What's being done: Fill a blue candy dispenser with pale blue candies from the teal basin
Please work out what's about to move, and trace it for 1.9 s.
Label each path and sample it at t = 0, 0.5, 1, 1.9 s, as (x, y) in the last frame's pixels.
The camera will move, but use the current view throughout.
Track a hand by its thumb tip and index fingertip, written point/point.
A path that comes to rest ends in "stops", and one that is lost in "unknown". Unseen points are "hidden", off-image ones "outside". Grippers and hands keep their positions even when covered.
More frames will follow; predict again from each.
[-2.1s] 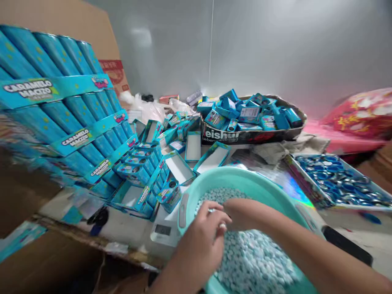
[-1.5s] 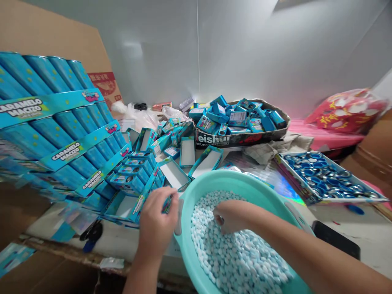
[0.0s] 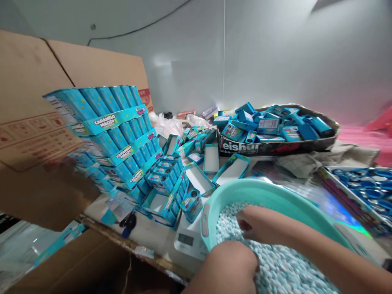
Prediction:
left hand: (263, 277)/(255, 267) (268, 281)/(259, 279) (259, 287)/(260, 283) (191, 204)/(184, 186)
right hand: (250, 236)/(248, 236) (195, 193)/(192, 191) (244, 235)/(238, 221) (245, 239)/(238, 225)

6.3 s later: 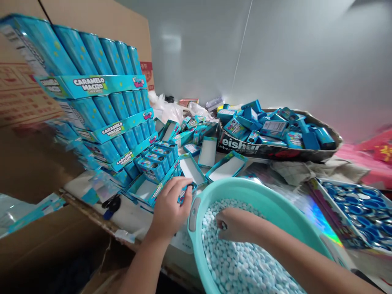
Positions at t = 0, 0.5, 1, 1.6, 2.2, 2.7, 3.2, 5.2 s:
blue candy dispenser: (184, 194) (183, 190) (195, 195) (179, 194) (180, 196) (180, 196) (149, 192) (142, 175)
left hand: (189, 188)/(193, 181) (185, 195)/(184, 179) (182, 201)/(199, 185) (182, 198)/(174, 181) (156, 186)/(155, 179) (169, 191)/(168, 182) (153, 195)/(158, 178) (159, 193)/(156, 192)

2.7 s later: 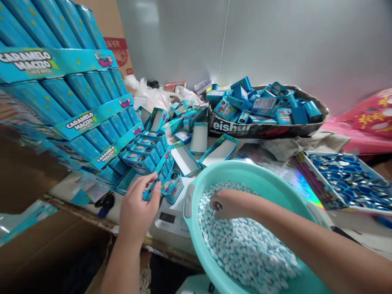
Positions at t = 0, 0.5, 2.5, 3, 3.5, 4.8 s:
blue candy dispenser: (172, 187) (136, 188) (131, 171) (132, 173) (135, 170) (135, 170)
blue candy dispenser: hidden hidden hidden (239, 153) hidden (227, 171)
left hand: (160, 183)/(158, 174) (141, 191)/(145, 172) (151, 186)/(148, 186) (147, 187)/(143, 190) (185, 192)/(160, 173) (235, 180)/(228, 168)

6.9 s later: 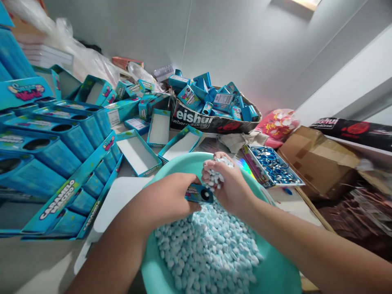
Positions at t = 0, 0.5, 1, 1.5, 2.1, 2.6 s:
blue candy dispenser: (199, 194) (198, 193) (196, 191) (196, 178) (191, 172) (190, 177)
handful of pale blue candies: (217, 173) (213, 175) (206, 175) hidden hidden hidden
right hand: (207, 162)/(217, 163) (209, 160)/(216, 166) (219, 156)/(214, 176) (231, 155)/(206, 154) (206, 167)/(199, 155) (194, 171)/(192, 158)

